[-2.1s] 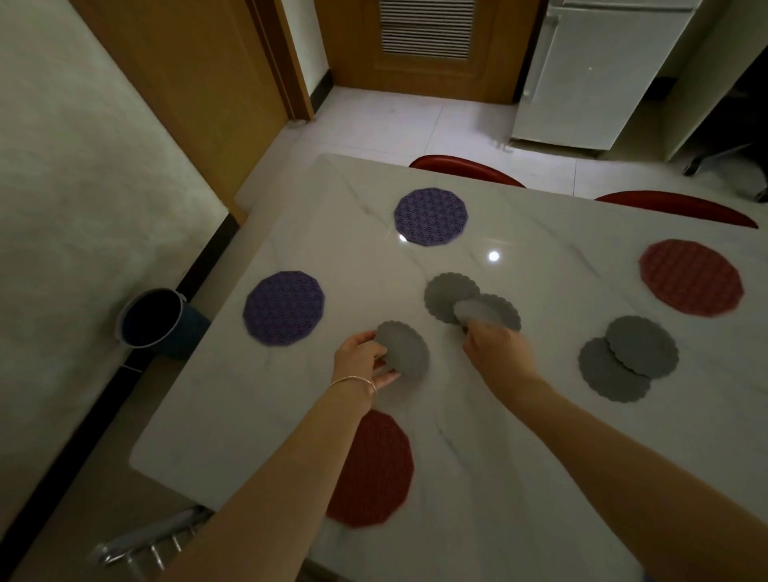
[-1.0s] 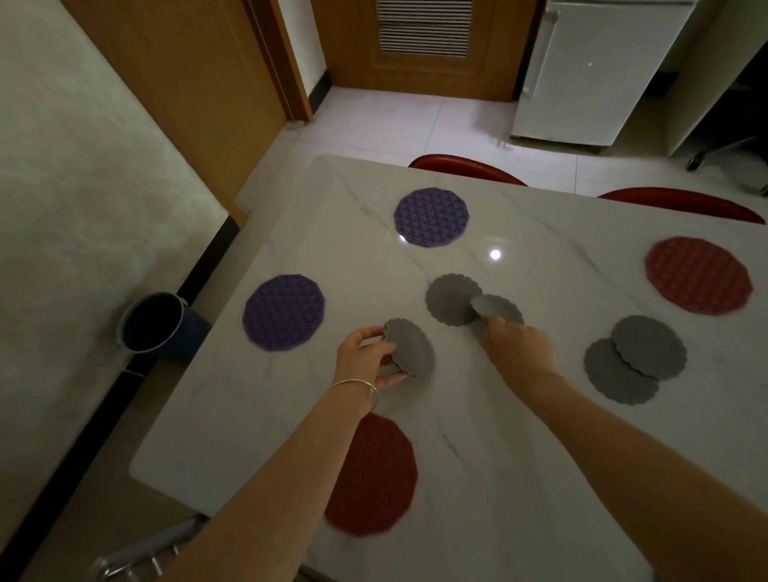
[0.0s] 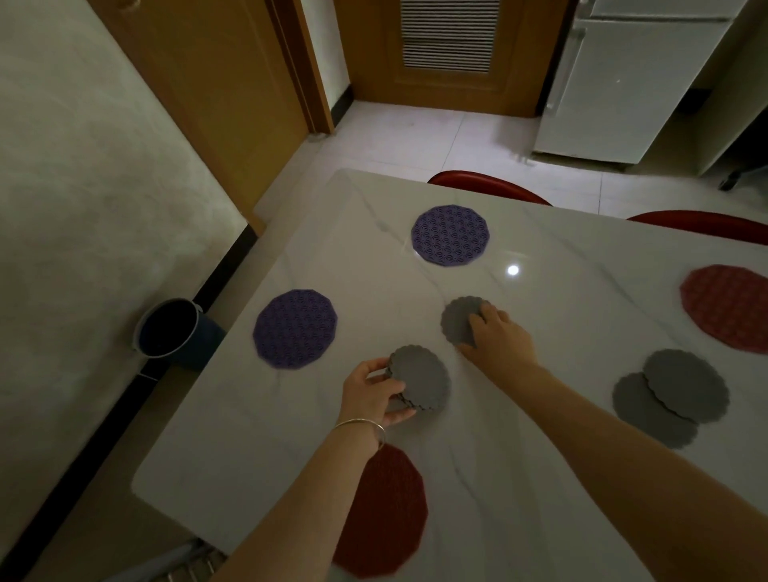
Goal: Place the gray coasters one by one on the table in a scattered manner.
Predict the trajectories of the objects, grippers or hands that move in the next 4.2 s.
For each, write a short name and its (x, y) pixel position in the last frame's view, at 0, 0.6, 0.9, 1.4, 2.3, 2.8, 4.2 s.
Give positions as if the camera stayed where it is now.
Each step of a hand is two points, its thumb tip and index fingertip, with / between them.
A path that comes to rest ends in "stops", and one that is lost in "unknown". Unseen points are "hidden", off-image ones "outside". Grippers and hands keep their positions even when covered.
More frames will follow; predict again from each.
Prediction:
gray scalloped coaster: (418, 378) (459, 380) (485, 393) (572, 396) (560, 427) (527, 428) (379, 525)
gray scalloped coaster: (467, 320) (468, 373) (498, 391) hidden hidden hidden hidden
gray scalloped coaster: (686, 385) (686, 385) (686, 385) (686, 383) (570, 427) hidden hidden
gray scalloped coaster: (650, 412) (650, 412) (650, 412) (650, 412) (650, 412) (663, 404) outside
left hand: (407, 386)/(397, 366) (455, 388)/(447, 368) (488, 399)/(476, 381) (557, 396)/(553, 376) (551, 419)/(543, 407) (511, 422)/(505, 409) (358, 525)/(361, 497)
right hand: (461, 343)/(477, 321) (472, 400)/(473, 382) (513, 425)/(501, 403) (681, 402)/(684, 386) (610, 458)/(591, 412) (657, 428)/(642, 381) outside

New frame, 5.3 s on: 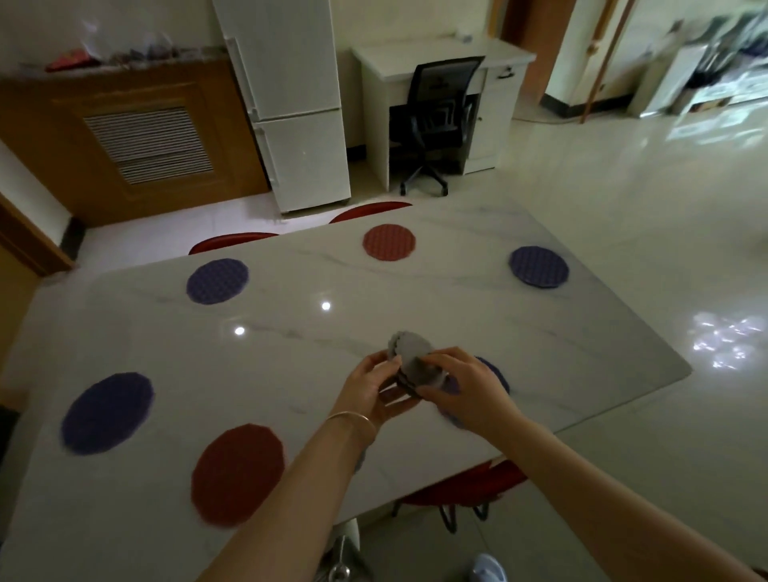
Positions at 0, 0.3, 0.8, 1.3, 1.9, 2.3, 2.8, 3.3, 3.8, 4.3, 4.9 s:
gray scalloped coaster: (412, 364) (466, 338) (484, 328) (487, 346) (543, 292) (572, 239) (598, 194) (543, 177) (490, 172) (510, 187) (548, 234)
gray scalloped coaster: hidden hidden hidden hidden (544, 288) (569, 238) (589, 195) (536, 176) (479, 177) (500, 189) (503, 220)
gray scalloped coaster: (416, 358) (469, 330) (532, 326) (537, 374) stops
left hand: (401, 360)/(403, 355) (457, 335)/(456, 332) (476, 332)/(469, 325) (480, 352)/(471, 345) (535, 293)/(527, 288) (571, 236)/(557, 239) (608, 182)/(581, 196) (548, 173)/(530, 178) (493, 168)/(483, 172) (516, 184)/(505, 192) (565, 233)/(553, 245)
right hand: (418, 388)/(421, 355) (484, 333)/(472, 320) (561, 343)/(540, 323) (556, 392)/(536, 380) (560, 310)/(552, 278) (579, 256)/(566, 237) (614, 203)/(594, 193) (548, 172)/(540, 172) (493, 171)/(484, 176) (515, 171)/(511, 178) (517, 212)/(517, 215)

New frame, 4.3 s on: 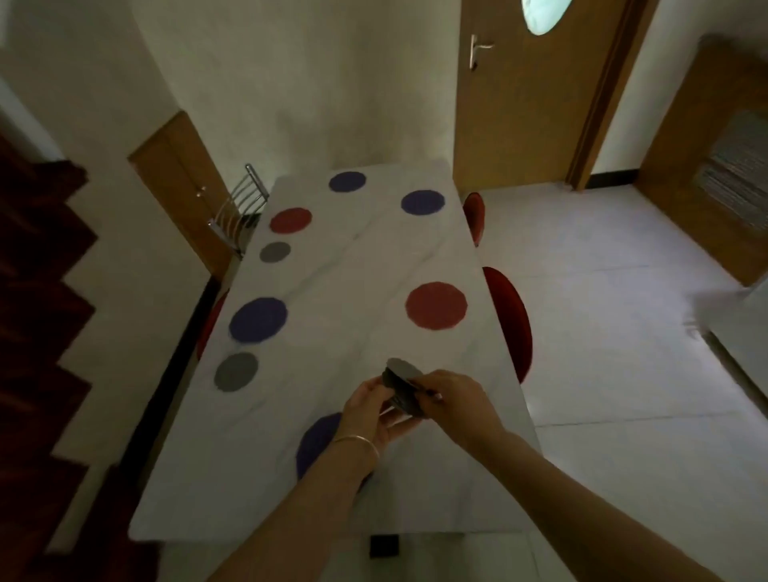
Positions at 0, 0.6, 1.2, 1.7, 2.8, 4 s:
gray scalloped coaster: (404, 389) (328, 434) (344, 448) (422, 393) (547, 237) (428, 232)
gray scalloped coaster: (409, 377) (427, 443) (429, 451) stops
left hand: (397, 388)/(400, 382) (310, 447)/(310, 431) (324, 463)/(324, 447) (407, 403)/(409, 389) (543, 241)/(537, 234) (429, 238)/(425, 237)
right hand: (417, 389)/(409, 385) (438, 478)/(424, 465) (440, 488)/(421, 456) (417, 419)/(420, 385) (566, 235)/(562, 236) (429, 208)/(432, 214)

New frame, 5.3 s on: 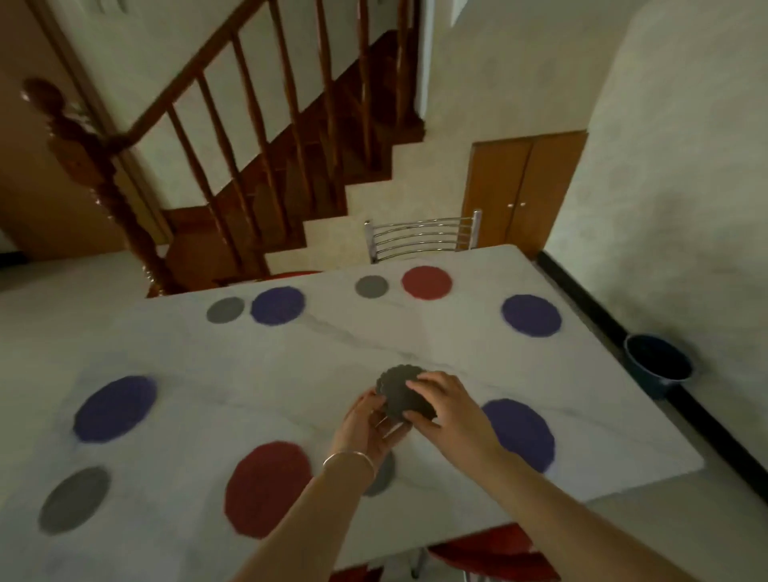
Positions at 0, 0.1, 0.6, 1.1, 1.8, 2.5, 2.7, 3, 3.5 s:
gray scalloped coaster: (406, 394) (438, 381) (550, 355) (528, 369) (523, 362) (562, 256) (539, 246) (514, 249) (504, 271)
gray scalloped coaster: hidden hidden (557, 346) (587, 372) (609, 420) hidden hidden hidden hidden
left hand: (387, 402)/(392, 391) (423, 389)/(428, 376) (543, 357)/(542, 350) (517, 379)/(515, 369) (510, 373)/(509, 363) (541, 262)/(531, 253) (535, 249)/(539, 239) (507, 250)/(507, 250) (503, 280)/(501, 285)
right hand: (404, 410)/(408, 377) (438, 396)/(442, 368) (574, 354)/(570, 355) (611, 398)/(595, 376) (602, 406)/(586, 382) (581, 262)/(581, 257) (551, 255)/(551, 248) (523, 257)/(520, 254) (520, 290)/(514, 284)

